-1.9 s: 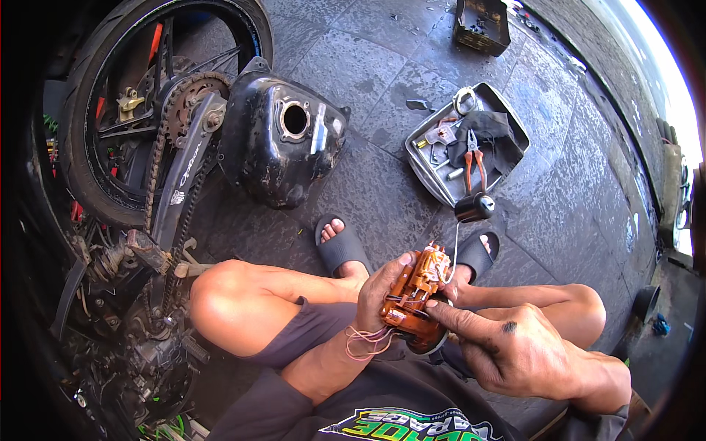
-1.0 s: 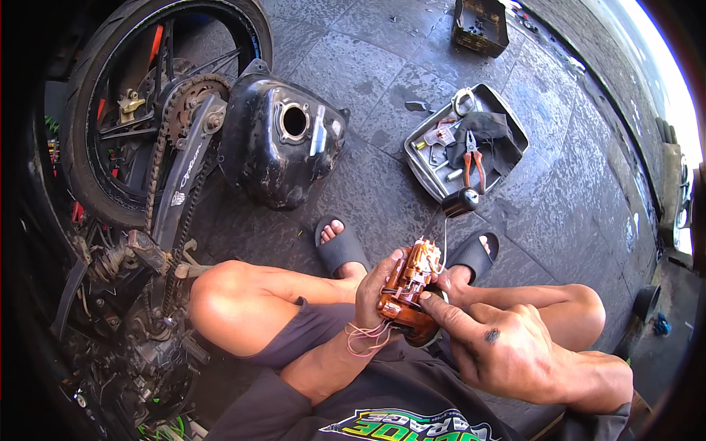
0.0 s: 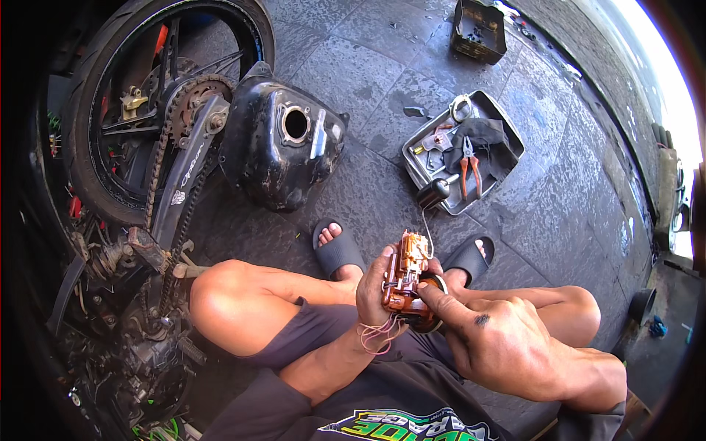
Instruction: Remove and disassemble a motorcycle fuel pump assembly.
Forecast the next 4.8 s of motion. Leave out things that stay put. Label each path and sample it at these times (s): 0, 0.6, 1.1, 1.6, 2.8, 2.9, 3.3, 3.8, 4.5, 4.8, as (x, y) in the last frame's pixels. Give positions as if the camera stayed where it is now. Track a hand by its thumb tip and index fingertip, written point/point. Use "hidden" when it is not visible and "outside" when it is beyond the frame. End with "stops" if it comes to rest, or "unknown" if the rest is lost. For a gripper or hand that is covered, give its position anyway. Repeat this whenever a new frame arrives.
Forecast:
orange fuel pump assembly with white flange: (408, 292) (407, 288) (407, 281) (402, 272) (366, 270) (361, 272) (373, 283) (376, 283) (423, 266) (437, 266)
orange pump end cap with float arm: (414, 247) (408, 243) (404, 243) (386, 236) (338, 291) (334, 296) (357, 311) (360, 310) (407, 272) (455, 254)
small screwdriver with yellow and black handle: hidden hidden hidden hidden (399, 307) (393, 307) (400, 304) (398, 300) (466, 258) (455, 233)
left hand: (382, 254)/(418, 252) (382, 252)/(412, 253) (370, 249)/(414, 244) (357, 238)/(411, 232) (378, 317)/(343, 252) (381, 324)/(339, 255) (421, 325)/(356, 273) (418, 324)/(361, 269) (450, 284)/(410, 240) (447, 285)/(421, 233)
right hand: (449, 336)/(425, 284) (447, 330)/(427, 281) (463, 328)/(435, 282) (463, 325)/(462, 281) (411, 327)/(397, 286) (410, 330)/(393, 290) (409, 325)/(395, 296) (405, 318)/(398, 299) (430, 315)/(454, 250) (431, 281)/(451, 261)

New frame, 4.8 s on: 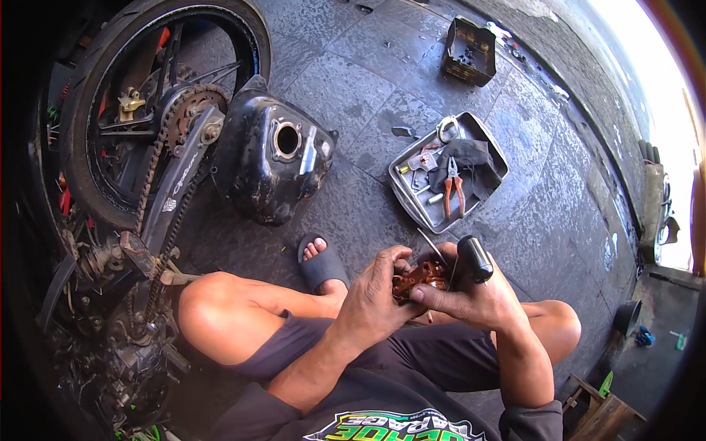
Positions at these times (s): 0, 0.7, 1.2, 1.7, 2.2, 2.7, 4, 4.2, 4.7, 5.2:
orange fuel pump assembly with white flange: (419, 282) (418, 282) (436, 291) (414, 274) (415, 290) (420, 302) (418, 304) (422, 305) (377, 264) (362, 264)
orange pump end cap with float arm: (437, 271) (440, 263) (449, 256) (446, 248) (434, 263) (430, 281) (430, 286) (416, 272) (380, 234) (358, 233)
small screwdriver with yellow and black handle: (437, 251) (455, 242) (461, 229) (455, 226) (453, 293) (443, 298) (430, 305) (435, 302) (407, 319) (374, 309)
left hand: (429, 300)/(404, 250) (429, 296)/(410, 256) (391, 262)/(414, 249) (377, 251)/(408, 242) (375, 257)/(408, 254) (408, 276)/(417, 270) (406, 268)/(419, 277) (410, 269)/(425, 280) (343, 257)/(359, 245) (330, 265)/(344, 252)
right hand: (413, 296)/(433, 278) (432, 261)/(436, 258) (455, 239)/(445, 252) (462, 243)/(438, 239) (450, 299)/(453, 282) (433, 319)/(428, 297) (427, 321)/(435, 301) (431, 321)/(444, 304) (420, 337)/(411, 299) (379, 320)/(370, 293)

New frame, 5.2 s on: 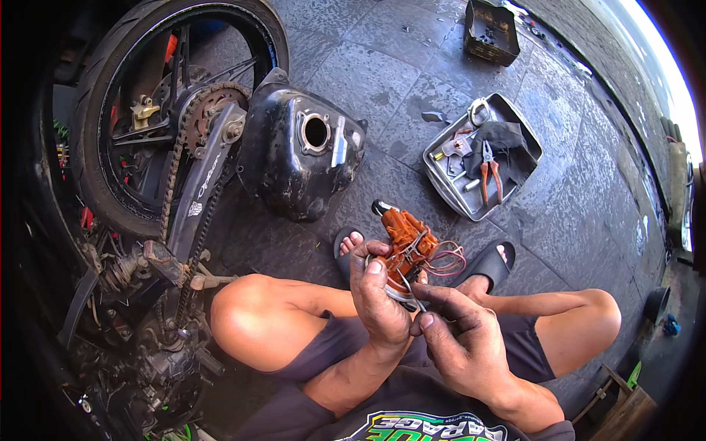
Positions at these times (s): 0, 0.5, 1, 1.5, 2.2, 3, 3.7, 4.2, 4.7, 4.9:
orange fuel pump assembly with white flange: (405, 259) (399, 256) (399, 256) (399, 256) (396, 255) (395, 254) (445, 290) (452, 289) stops
orange pump end cap with float arm: (399, 226) (392, 225) (395, 224) (393, 223) (393, 221) (385, 220) (456, 257) (459, 256) (452, 254) (448, 252)
small screwdriver with yellow and black handle: (420, 306) (417, 301) (418, 303) (418, 301) (422, 301) (420, 298) (478, 261) (470, 270) (473, 261) (474, 262)
left hand: (371, 262)/(385, 247) (364, 260)/(374, 246) (360, 259)/(374, 246) (358, 259)/(374, 246) (357, 253)/(375, 240) (367, 260)/(374, 243) (427, 262)/(439, 263) (451, 273)/(451, 276) (454, 270)/(449, 272) (452, 273)/(444, 273)
right hand: (425, 318)/(415, 289) (422, 311)/(414, 285) (422, 317)/(414, 286) (422, 316)/(414, 285) (421, 315)/(414, 283) (423, 307)/(413, 281) (475, 291)/(473, 275) (471, 298)/(473, 283) stops

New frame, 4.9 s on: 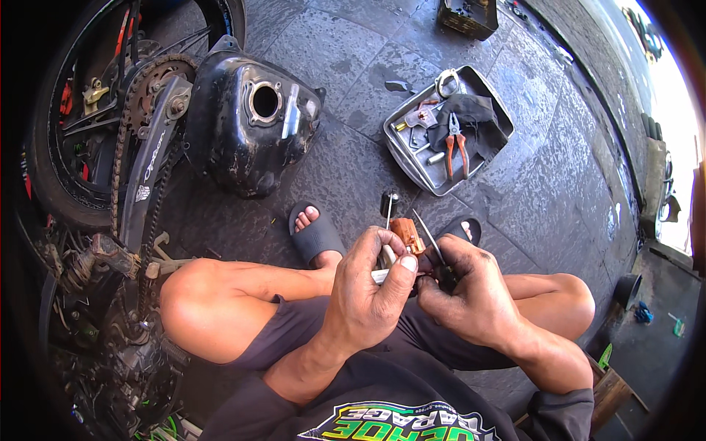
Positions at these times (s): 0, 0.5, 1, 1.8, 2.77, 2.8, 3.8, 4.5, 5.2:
orange fuel pump assembly with white flange: (406, 270) (408, 271) (412, 265) (411, 269) (386, 268) (385, 268) (399, 282) (380, 276) (396, 242)
orange pump end cap with float arm: (405, 233) (403, 232) (417, 226) (425, 221) (424, 227) (424, 229) (441, 239) (442, 232) (458, 149)
small screwdriver with yellow and black handle: (435, 245) (428, 245) (501, 234) (534, 237) (588, 236) (599, 238) (532, 279) (627, 256) (496, 169)
left hand: (409, 258)/(401, 256) (384, 253)/(399, 257) (380, 252)/(397, 242) (380, 288)/(389, 241) (344, 243)/(403, 229) (345, 242)/(405, 229) (360, 243)/(406, 239) (346, 239)/(396, 242) (374, 255)/(378, 210)
right hand: (427, 286)/(430, 270) (421, 285)/(430, 271) (460, 272)/(465, 261) (458, 266)/(474, 264) (459, 284)/(466, 235) (460, 275)/(470, 219) (448, 281)/(460, 262) (485, 242)/(496, 233) (472, 165)/(475, 161)

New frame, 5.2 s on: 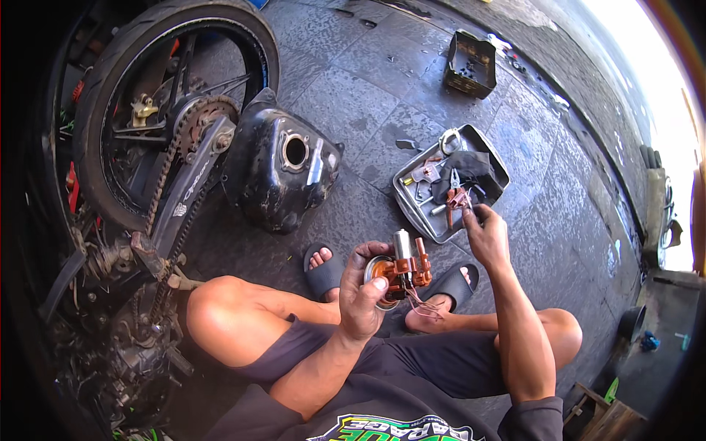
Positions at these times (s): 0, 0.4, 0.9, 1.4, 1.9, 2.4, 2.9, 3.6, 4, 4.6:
orange fuel pump assembly with white flange: (398, 271) (415, 293) (406, 273) (405, 281) (407, 291) (402, 288) (395, 273) (404, 275) (409, 274) (412, 280)
small screwdriver with yellow and black handle: (473, 209) (434, 246) (452, 241) (447, 252) (457, 265) (467, 253) (453, 219) (433, 218) stops
left hand: (380, 280)/(385, 246) (392, 294)/(389, 248) (334, 252)/(375, 243) (384, 263)/(387, 247) (396, 273)/(392, 256) (377, 268)/(386, 252) (374, 251)/(375, 245) (386, 253)/(385, 247) (391, 254)/(391, 249) (391, 261)/(393, 254)
right hand: (467, 213)/(471, 209) (432, 263)/(421, 264) (431, 258)/(430, 260) (426, 277)/(426, 271) (428, 282)/(433, 283) (464, 252)/(451, 253) (453, 204)/(456, 209) (476, 169)/(485, 171) (470, 177)/(475, 177) (440, 199)/(441, 192)

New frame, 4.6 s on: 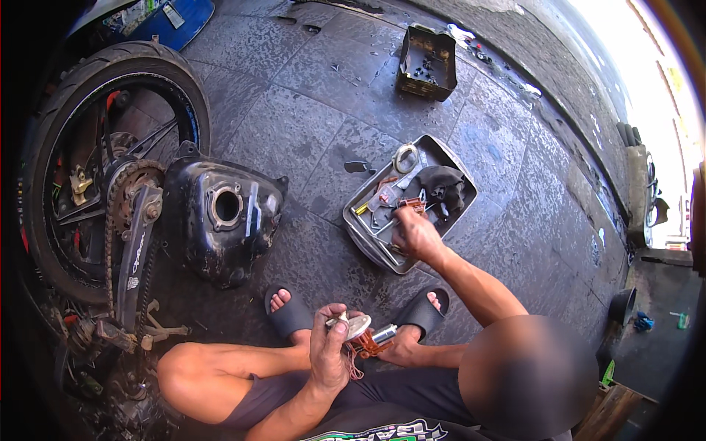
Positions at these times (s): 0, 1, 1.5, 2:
orange fuel pump assembly with white flange: (365, 336) (375, 348) (359, 320) hidden
left hand: (339, 321)/(344, 307) (360, 333)/(361, 321) (346, 315)/(344, 309) (341, 342)/(346, 329)
right hand: (400, 224)/(401, 216) (437, 169)/(446, 166) (432, 99)/(436, 91) (422, 90)/(426, 89)

